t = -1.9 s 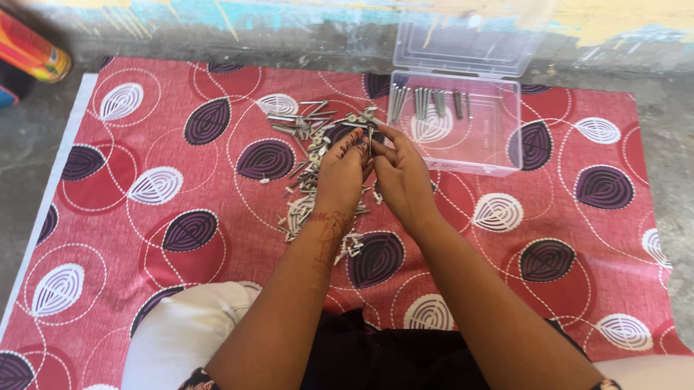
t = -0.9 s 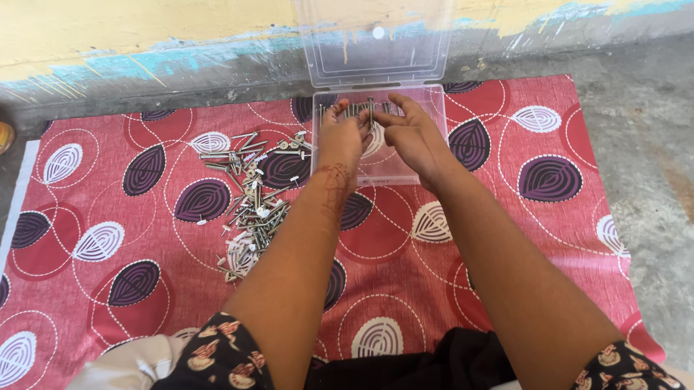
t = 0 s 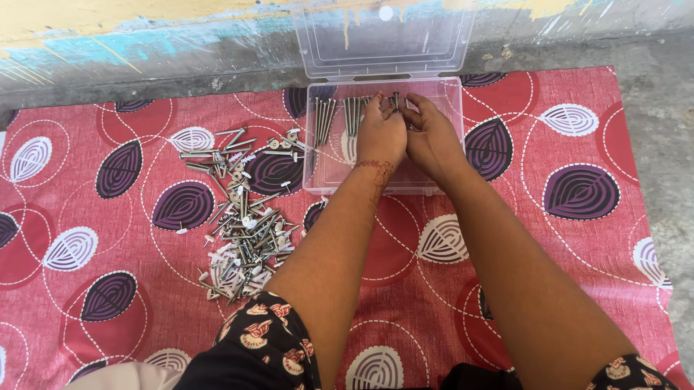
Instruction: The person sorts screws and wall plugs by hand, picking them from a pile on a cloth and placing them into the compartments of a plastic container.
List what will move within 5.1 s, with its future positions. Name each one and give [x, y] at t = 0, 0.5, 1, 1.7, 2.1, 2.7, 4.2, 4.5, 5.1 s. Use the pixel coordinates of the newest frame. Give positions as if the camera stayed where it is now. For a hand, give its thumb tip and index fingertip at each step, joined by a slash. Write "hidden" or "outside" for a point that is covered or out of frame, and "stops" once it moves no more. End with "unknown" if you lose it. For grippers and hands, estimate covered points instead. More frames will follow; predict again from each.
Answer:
pile of screws and white wall plugs: [243, 213] [243, 213] [243, 213] [243, 213] [249, 235] [246, 239] [237, 234] [242, 233] [249, 233]
left hand: [394, 114]/[380, 91] [392, 112]/[377, 92] [389, 103]/[377, 87] [238, 174]/[253, 155] [204, 214]/[230, 212] [218, 201]/[244, 193] [212, 207]/[235, 216] [228, 206]/[252, 220] [218, 199]/[243, 210]
right hand: [402, 131]/[406, 92] [420, 131]/[419, 90] [420, 124]/[424, 84] [341, 130]/[323, 118] [264, 209]/[281, 191] [266, 201]/[265, 187] [242, 231]/[261, 202] [242, 226]/[262, 198] [283, 217]/[292, 193]

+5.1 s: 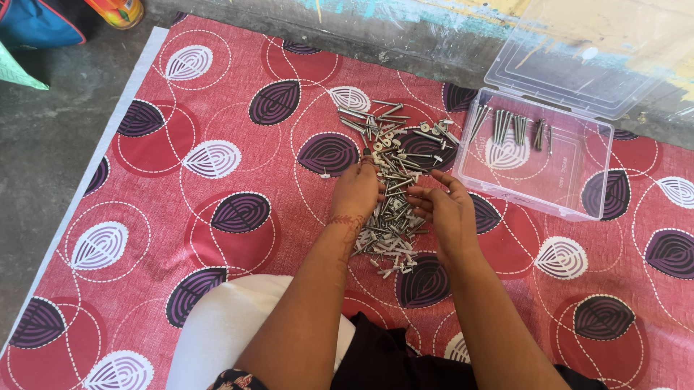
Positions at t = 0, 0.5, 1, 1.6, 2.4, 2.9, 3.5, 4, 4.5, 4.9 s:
long dark metal screw: hidden [382, 199] [393, 181] [415, 172] [524, 137] [537, 129] [538, 141] [537, 140] [532, 141] hidden
left hand: [368, 158]/[378, 175] [370, 164]/[379, 177] [371, 159]/[384, 160] [384, 158]/[398, 156] [489, 117]/[501, 119] [515, 113]/[517, 115] [535, 124]/[529, 134] [538, 129]/[530, 135] [528, 122]/[524, 120] [533, 124]/[521, 127]
right hand: [432, 191]/[433, 173] [400, 193]/[401, 173] [410, 194]/[414, 166] [439, 187]/[441, 157] [568, 161]/[562, 116] [579, 150]/[575, 118] [565, 152]/[564, 129] [552, 155]/[558, 124] [549, 156]/[556, 124] [546, 158]/[554, 125]

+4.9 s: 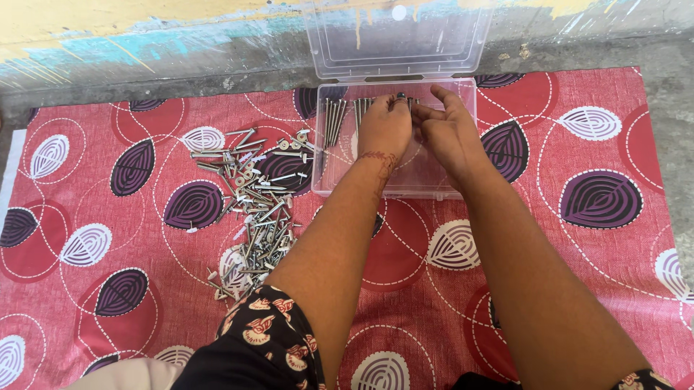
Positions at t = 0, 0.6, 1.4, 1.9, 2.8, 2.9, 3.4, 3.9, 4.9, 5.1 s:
thin silver screw: hidden hidden hidden [419, 109] hidden hidden hidden [445, 110] stops
left hand: [401, 97]/[401, 100] [407, 100]/[405, 102] [406, 101]/[403, 98] [408, 101]/[403, 96] [407, 105]/[404, 97] [407, 105]/[404, 98] [383, 96]/[389, 88] [295, 150]/[310, 137] [237, 193]/[256, 190] [236, 194]/[254, 192]
right hand: [425, 131]/[434, 87] [421, 130]/[433, 86] [426, 129]/[435, 89] [429, 128]/[436, 88] [430, 127]/[445, 86] [435, 125]/[449, 84] [391, 116]/[396, 74] [300, 169]/[300, 128] [254, 233]/[270, 186] [253, 222]/[268, 178]

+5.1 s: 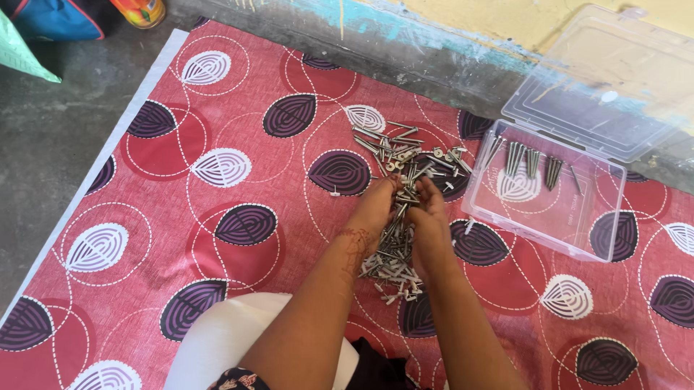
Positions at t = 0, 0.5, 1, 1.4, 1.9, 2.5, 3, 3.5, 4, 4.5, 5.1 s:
long silver screw: hidden hidden hidden hidden [399, 181] [397, 177] [399, 174] [429, 165] [502, 157] [546, 150] [537, 156]
left hand: [393, 180]/[405, 183] [377, 161]/[399, 160] [379, 173]/[388, 180] [386, 174]/[389, 179] [392, 173]/[396, 173] [390, 174]/[398, 176] [391, 174]/[402, 175] [414, 174]/[423, 161] [481, 160]/[487, 149] [531, 160]/[532, 145] [530, 162]/[528, 153]
right hand: [410, 211]/[424, 177] [428, 202]/[438, 164] [450, 215]/[460, 189] [423, 219]/[433, 185] [407, 222]/[415, 179] [404, 213]/[408, 173] [412, 208]/[415, 171] [443, 198]/[445, 166] [512, 193]/[520, 154] [555, 194]/[562, 150] [543, 192]/[546, 154]

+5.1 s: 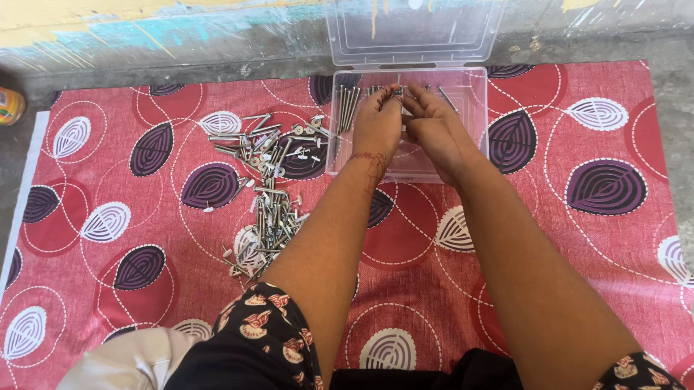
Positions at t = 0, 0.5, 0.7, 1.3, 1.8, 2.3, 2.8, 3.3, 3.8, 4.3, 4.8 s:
long silver screw: [399, 89] [406, 97] [408, 97] [408, 97] [404, 100] [405, 104] [400, 104] hidden hidden hidden hidden
left hand: [395, 99]/[399, 89] [403, 105]/[404, 96] [405, 102]/[404, 93] [404, 100]/[402, 89] [399, 100]/[395, 91] [398, 99]/[396, 89] [391, 102]/[391, 90] [291, 154]/[300, 140] [239, 187]/[251, 185] [240, 177]/[257, 173] [251, 176]/[271, 177]
right hand: [409, 128]/[410, 84] [404, 129]/[413, 90] [406, 126]/[416, 87] [406, 127]/[417, 90] [403, 126]/[416, 88] [407, 129]/[418, 90] [401, 122]/[412, 81] [333, 163]/[329, 107] [262, 256]/[247, 238] [274, 197]/[261, 170] [280, 204]/[294, 174]

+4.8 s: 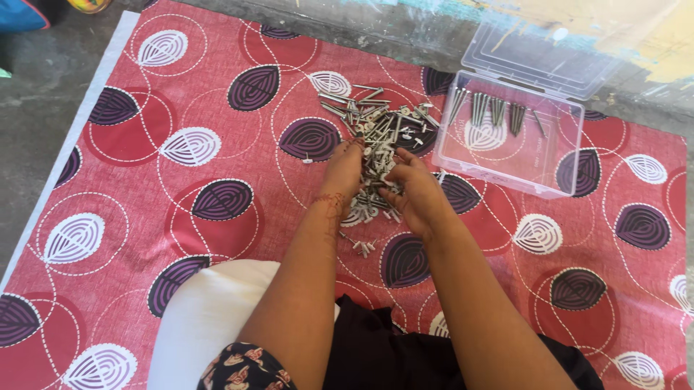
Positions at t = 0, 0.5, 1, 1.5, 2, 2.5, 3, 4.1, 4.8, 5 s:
long steel screw: hidden hidden hidden hidden hidden hidden hidden [380, 157] [410, 150] [423, 150]
left hand: [359, 141]/[368, 147] [351, 128]/[369, 127] [351, 136]/[353, 149] [363, 134]/[382, 143] [344, 138]/[356, 151] [349, 140]/[361, 157] [355, 145]/[365, 151] [353, 137]/[364, 134] [380, 141]/[394, 134] [389, 141]/[406, 134]
right hand: [391, 174]/[396, 150] [407, 162]/[407, 136] [415, 173]/[422, 151] [412, 165]/[412, 146] [419, 168]/[425, 145] [396, 177]/[397, 155] [387, 179]/[392, 151] [396, 169]/[400, 138] [414, 167]/[432, 134] [430, 167]/[446, 133]

